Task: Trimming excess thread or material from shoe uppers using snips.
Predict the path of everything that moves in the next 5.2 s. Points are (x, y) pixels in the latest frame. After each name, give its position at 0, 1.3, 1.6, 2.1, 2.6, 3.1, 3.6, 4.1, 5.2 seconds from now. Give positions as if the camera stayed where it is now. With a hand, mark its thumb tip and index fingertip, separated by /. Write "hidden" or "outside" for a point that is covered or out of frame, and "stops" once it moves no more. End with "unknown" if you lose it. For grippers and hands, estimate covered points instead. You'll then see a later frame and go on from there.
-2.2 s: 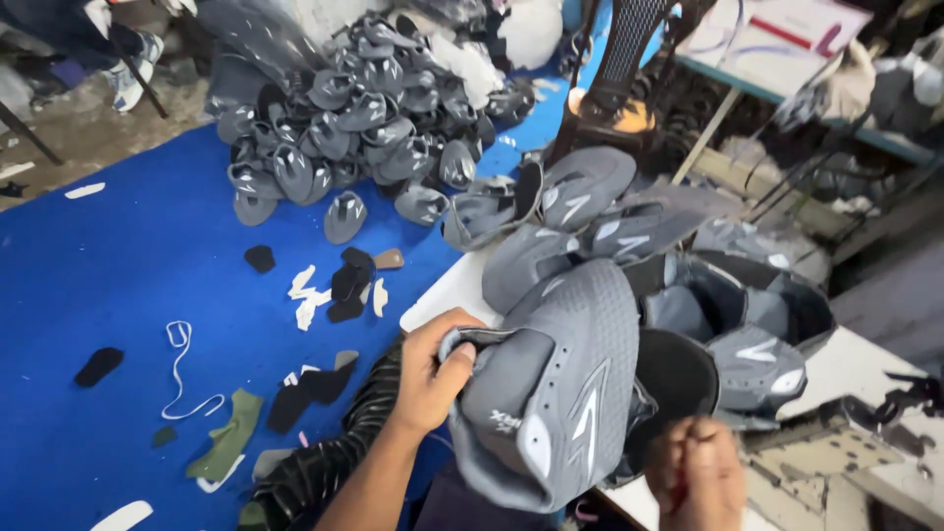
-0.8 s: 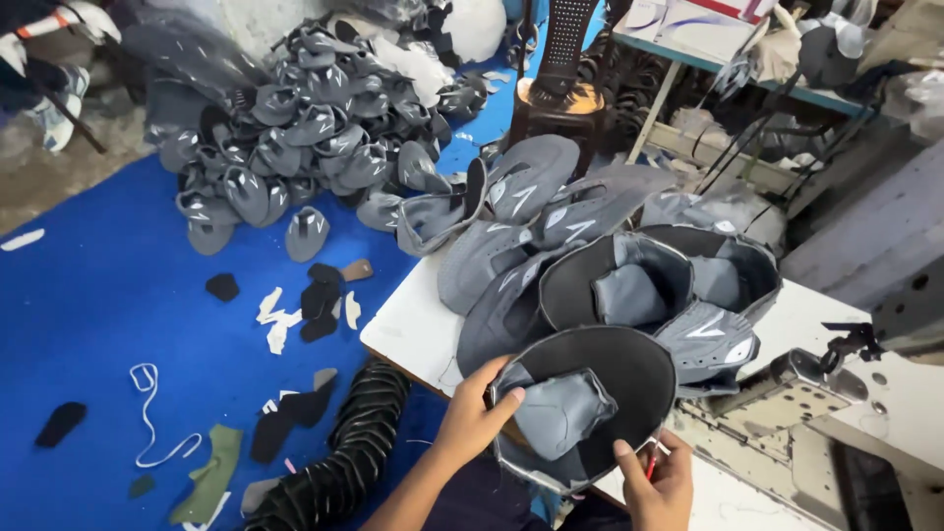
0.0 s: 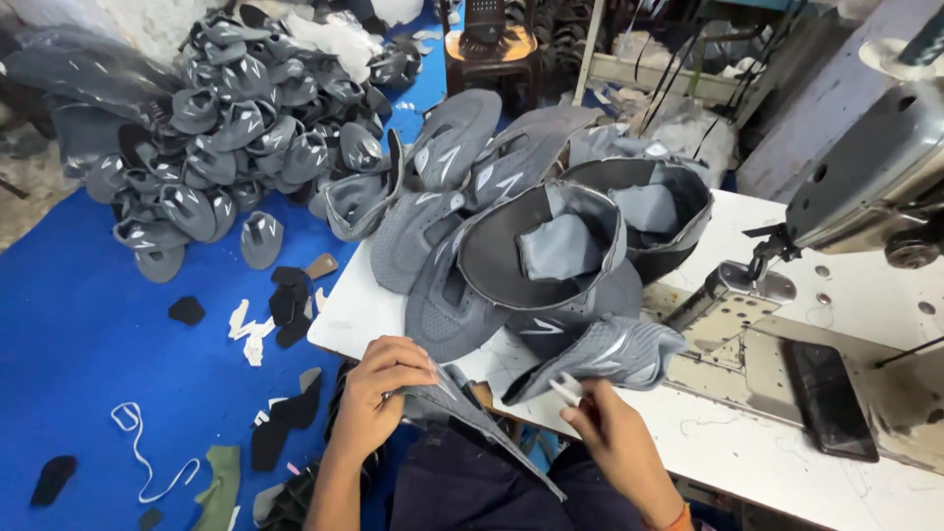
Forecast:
red-handled thread snips: (569, 392) (519, 433) (588, 415) (656, 235) (643, 300) (648, 328) (653, 361) (574, 316) (526, 322)
grey shoe upper: (469, 417) (394, 395) (354, 391) (339, 400) (351, 390) (534, 386) (552, 333) (494, 266) (496, 267)
grey shoe upper: (605, 355) (605, 355) (605, 355) (597, 180) (621, 199) stops
left hand: (405, 387)/(428, 377) (309, 391)/(304, 371) (289, 397)/(272, 370) (285, 391)/(265, 369) (307, 380)/(286, 363) (466, 373)/(440, 381) (463, 325)/(469, 289) (463, 270)/(446, 240) (501, 309)/(492, 313)
right hand: (568, 409)/(580, 392) (507, 447)/(531, 405) (578, 419)/(602, 394) (661, 196)/(651, 216) (652, 254)/(644, 272) (659, 366)/(611, 362) (618, 354)/(634, 320) (552, 317)/(580, 303) (529, 336)/(537, 317)

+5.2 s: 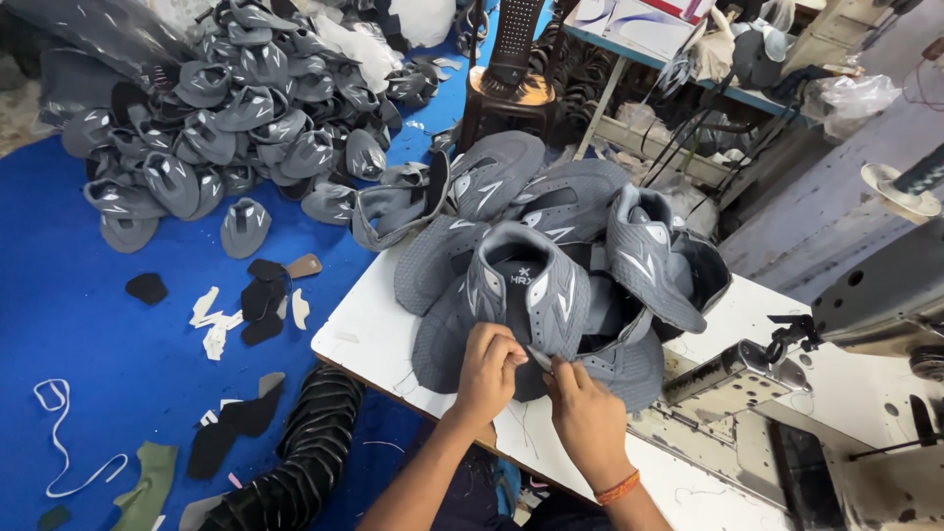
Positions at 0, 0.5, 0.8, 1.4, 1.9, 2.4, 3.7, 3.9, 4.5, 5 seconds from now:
red-handled thread snips: (546, 364) (547, 363) (548, 367) (527, 363) (549, 370) (577, 406) (487, 370) (468, 370) (454, 397) (443, 391)
grey shoe upper: (527, 305) (528, 307) (528, 307) (526, 306) (528, 309) (534, 299) (425, 354) (419, 348) (427, 360) (423, 361)
left hand: (523, 348)/(515, 352) (500, 343)/(499, 345) (492, 343)/(493, 332) (496, 341)/(491, 344) (430, 323)/(426, 323) (551, 310)/(540, 291) (382, 367)/(365, 342) (432, 390)/(420, 378) (428, 383)/(422, 386) (392, 383)/(386, 376)
right hand: (547, 379)/(557, 361) (546, 378)/(560, 364) (543, 384)/(564, 364) (524, 379)/(544, 365) (543, 387)/(562, 372) (569, 419)/(587, 400) (469, 372)/(491, 358) (466, 383)/(480, 363) (454, 413)/(467, 399) (442, 406)/(458, 387)

